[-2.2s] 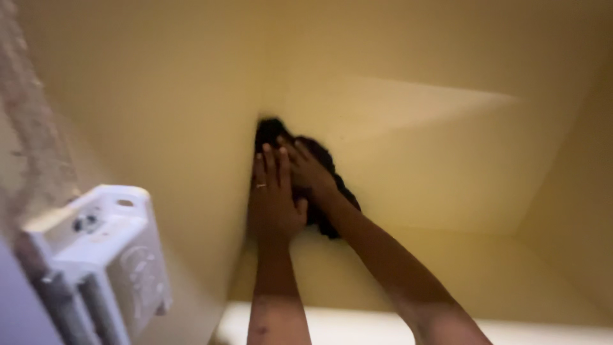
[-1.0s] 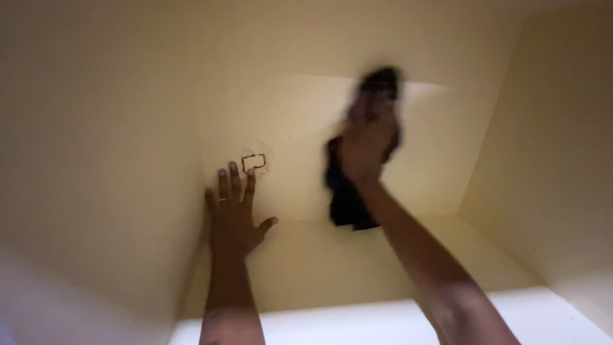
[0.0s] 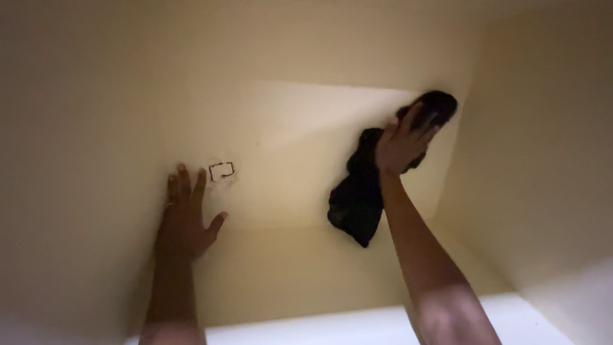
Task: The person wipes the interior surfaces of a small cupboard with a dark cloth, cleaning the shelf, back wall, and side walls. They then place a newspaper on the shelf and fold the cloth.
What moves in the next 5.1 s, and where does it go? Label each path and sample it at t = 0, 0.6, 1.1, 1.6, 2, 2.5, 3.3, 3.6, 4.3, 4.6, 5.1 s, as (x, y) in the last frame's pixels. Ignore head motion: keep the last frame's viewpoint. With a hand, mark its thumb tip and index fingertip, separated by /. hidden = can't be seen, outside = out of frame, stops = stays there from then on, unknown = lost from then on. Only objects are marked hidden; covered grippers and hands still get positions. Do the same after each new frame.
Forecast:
dark cloth: (383, 165) (354, 156) (412, 159) (380, 137) (333, 106) (427, 131) (400, 225) (372, 252) (489, 308) outside outside
left hand: (224, 212)/(198, 167) (304, 180)/(311, 119) (297, 157)/(318, 113) (299, 158)/(320, 115) (302, 167)/(321, 120) (301, 163)/(325, 117) (311, 182)/(324, 139) (337, 196)/(347, 161) (459, 278)/(463, 259) (500, 294)/(501, 277) (593, 332)/(571, 274)
right hand: (394, 117)/(419, 98) (342, 125)/(342, 96) (425, 127)/(449, 109) (369, 104)/(375, 81) (312, 91)/(306, 61) (444, 77)/(466, 66) (394, 207)/(427, 205) (346, 245)/(369, 240) (477, 304)/(477, 293) outside/(540, 338) outside

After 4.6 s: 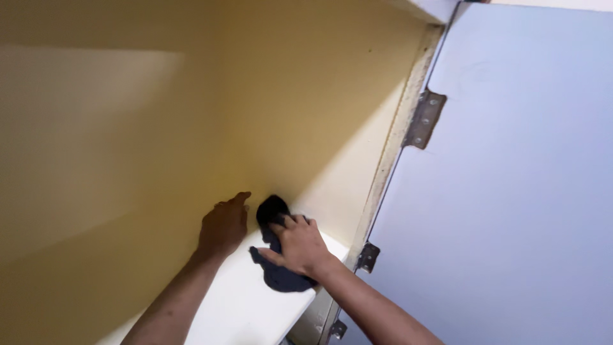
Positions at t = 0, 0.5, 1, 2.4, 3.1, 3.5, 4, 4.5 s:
dark cloth: (284, 247) (364, 114) (327, 208) (304, 119) (275, 182) (305, 77) (276, 158) (303, 53)
left hand: (247, 209)/(247, 195) (294, 210)/(278, 177) (295, 214)/(280, 177) (287, 222)/(277, 179) (274, 213)/(238, 183) (277, 219)/(250, 187) (256, 202)/(232, 155) (244, 208)/(225, 154)
right hand: (265, 250)/(275, 227) (352, 122)/(339, 102) (323, 231)/(320, 213) (288, 137)/(278, 112) (265, 200)/(259, 173) (282, 86)/(281, 69) (265, 167)/(263, 148) (276, 78)/(278, 46)

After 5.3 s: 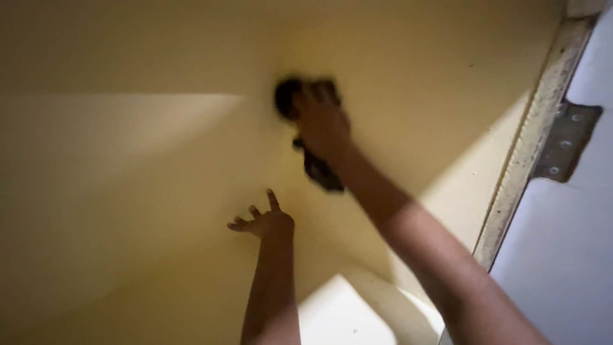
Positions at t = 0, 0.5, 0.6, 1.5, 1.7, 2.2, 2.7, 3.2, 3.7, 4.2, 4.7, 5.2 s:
dark cloth: (313, 127) (297, 143) (299, 161) (375, 286) (415, 330) (353, 144) outside outside (237, 28) outside outside (229, 26)
left hand: (289, 215)/(270, 197) (281, 248)/(258, 190) (286, 250)/(258, 189) (264, 247)/(258, 219) (261, 267)/(256, 246) (256, 252)/(211, 194) (122, 267)/outside unknown
right hand: (298, 144)/(302, 120) (283, 163)/(290, 130) (286, 180)/(293, 152) (350, 302)/(349, 284) (383, 321)/(375, 307) (346, 200)/(306, 183) outside outside outside outside unknown

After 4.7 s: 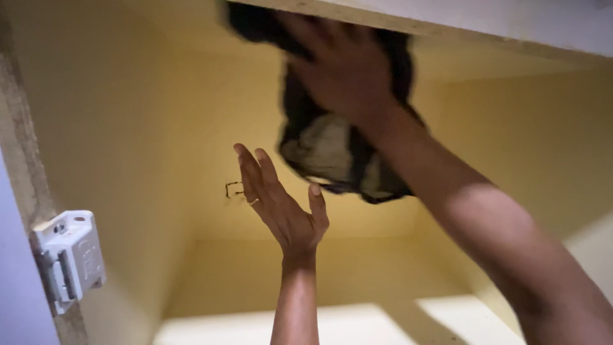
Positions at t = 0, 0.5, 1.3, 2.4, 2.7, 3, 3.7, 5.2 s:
dark cloth: (340, 103) (453, 114) (396, 107) (475, 96) (397, 98) (362, 102) (315, 90) (381, 98)
left hand: (315, 180)/(257, 151) (313, 183)/(260, 152) (316, 182)/(267, 149) (290, 176)/(276, 134) (293, 175)/(275, 132) (289, 173)/(269, 134) (270, 153)/(264, 135) (267, 155)/(262, 135)
right hand: (304, 67)/(302, 43) (399, 89)/(424, 70) (361, 95)/(362, 85) (416, 86)/(427, 70) (352, 84)/(349, 74) (329, 84)/(333, 51) (266, 69)/(259, 49) (342, 83)/(341, 71)

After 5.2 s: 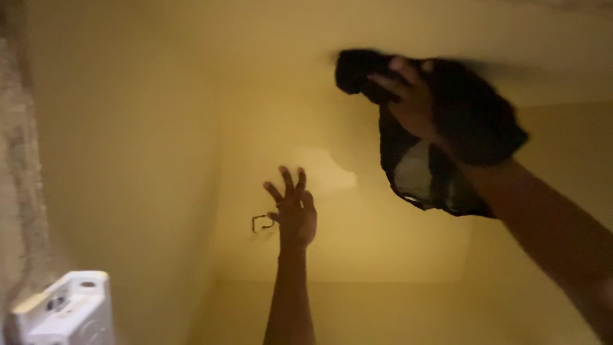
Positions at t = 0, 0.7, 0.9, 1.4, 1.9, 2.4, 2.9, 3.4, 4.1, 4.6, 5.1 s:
dark cloth: (441, 129) (522, 129) (487, 143) (543, 134) (576, 141) (548, 127) (466, 134) (397, 115) (374, 147) (280, 208) (373, 234)
left hand: (308, 193)/(302, 171) (367, 185)/(342, 165) (380, 190)/(348, 167) (391, 164)/(355, 140) (460, 141)/(416, 103) (463, 137)/(421, 100) (453, 129)/(417, 93) (423, 121)/(388, 85) (373, 111)/(331, 91) (370, 118)/(329, 96) (351, 136)/(318, 120)
right hand: (393, 114)/(392, 101) (461, 106)/(461, 90) (478, 106)/(472, 82) (481, 107)/(501, 91) (573, 84)/outside (509, 117)/(522, 113) (473, 94)/(493, 88) (401, 108)/(400, 99) (329, 133)/(347, 106) (253, 219)/(251, 188) (333, 237)/(328, 211)

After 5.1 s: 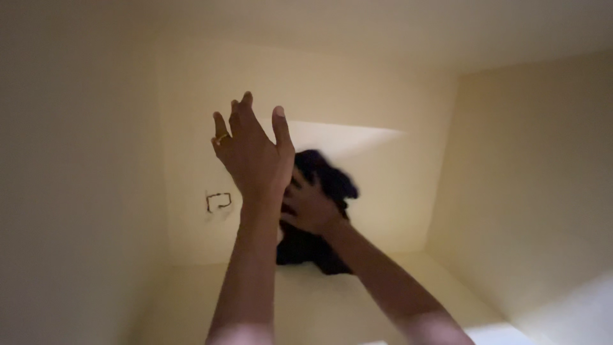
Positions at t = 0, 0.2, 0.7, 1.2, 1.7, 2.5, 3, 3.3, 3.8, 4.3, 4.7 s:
dark cloth: (316, 211) (349, 204) (374, 260) (401, 326) outside (230, 319) outside outside outside outside outside
left hand: (278, 110)/(244, 93) (297, 109)/(264, 92) (401, 199)/(359, 174) outside outside outside outside outside outside outside outside
right hand: (275, 216)/(271, 190) (308, 208)/(310, 179) (377, 243)/(359, 235) (358, 318)/(348, 296) outside/(288, 343) outside/(168, 324) outside outside (413, 338)/(403, 304) outside outside/(469, 337)

